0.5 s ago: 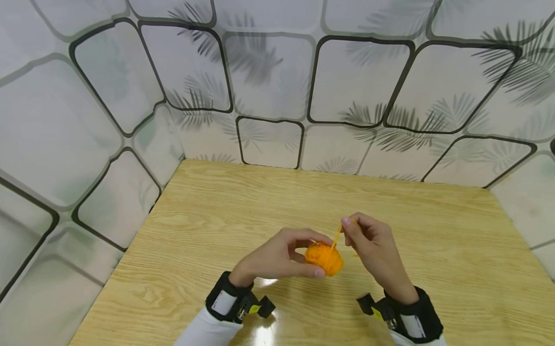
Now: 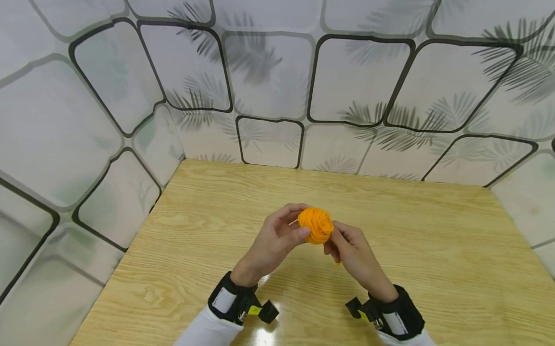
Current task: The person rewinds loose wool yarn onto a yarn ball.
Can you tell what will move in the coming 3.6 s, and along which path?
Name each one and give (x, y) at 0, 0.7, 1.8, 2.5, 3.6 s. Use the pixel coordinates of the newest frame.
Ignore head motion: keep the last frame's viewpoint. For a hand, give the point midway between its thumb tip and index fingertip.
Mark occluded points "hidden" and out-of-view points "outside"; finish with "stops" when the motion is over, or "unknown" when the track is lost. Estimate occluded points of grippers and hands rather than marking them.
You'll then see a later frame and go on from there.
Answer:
orange yarn ball: (316, 225) (304, 213) (315, 238) (323, 251) (327, 241)
left hand: (310, 221) (302, 210) (322, 236) (325, 242) (323, 228)
right hand: (324, 232) (315, 241) (335, 234) (329, 229) (328, 224)

